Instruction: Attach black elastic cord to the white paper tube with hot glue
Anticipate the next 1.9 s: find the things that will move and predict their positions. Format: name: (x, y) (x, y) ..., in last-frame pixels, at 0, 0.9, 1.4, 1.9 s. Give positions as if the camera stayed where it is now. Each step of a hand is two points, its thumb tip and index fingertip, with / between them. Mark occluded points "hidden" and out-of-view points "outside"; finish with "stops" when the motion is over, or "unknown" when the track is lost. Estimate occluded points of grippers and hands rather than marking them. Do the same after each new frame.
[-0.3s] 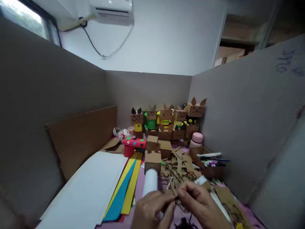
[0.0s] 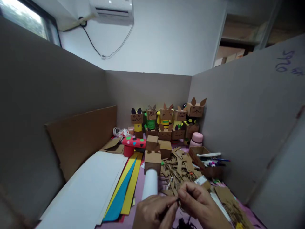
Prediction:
black elastic cord: (179, 201) (165, 199) (165, 200) (166, 198)
right hand: (178, 189)/(183, 203) (170, 199)/(162, 196) (170, 205)/(169, 212) (169, 203)/(166, 207)

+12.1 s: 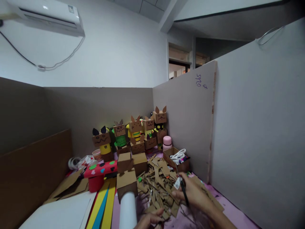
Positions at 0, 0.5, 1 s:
black scissors: (184, 190) (175, 158) (170, 160)
right hand: (173, 195)/(176, 179) (175, 155)/(176, 151) (157, 173)/(157, 175)

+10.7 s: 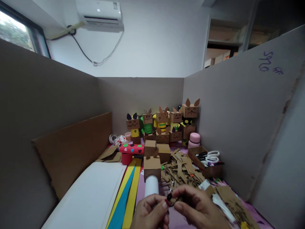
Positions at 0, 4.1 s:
black elastic cord: (170, 198) (174, 218)
right hand: (173, 202)/(171, 204) (174, 210)/(175, 209)

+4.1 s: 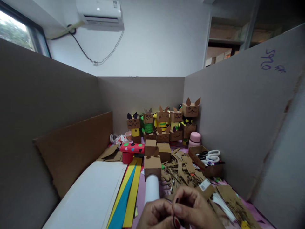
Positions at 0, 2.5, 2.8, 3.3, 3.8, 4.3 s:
black elastic cord: (174, 216) (172, 201) (168, 196) (167, 199) (170, 202) (169, 201)
right hand: (174, 209)/(176, 208) (174, 189)/(173, 200) (174, 201)/(172, 200) (174, 204)/(167, 199) (174, 202)/(168, 201) (172, 203)/(168, 203)

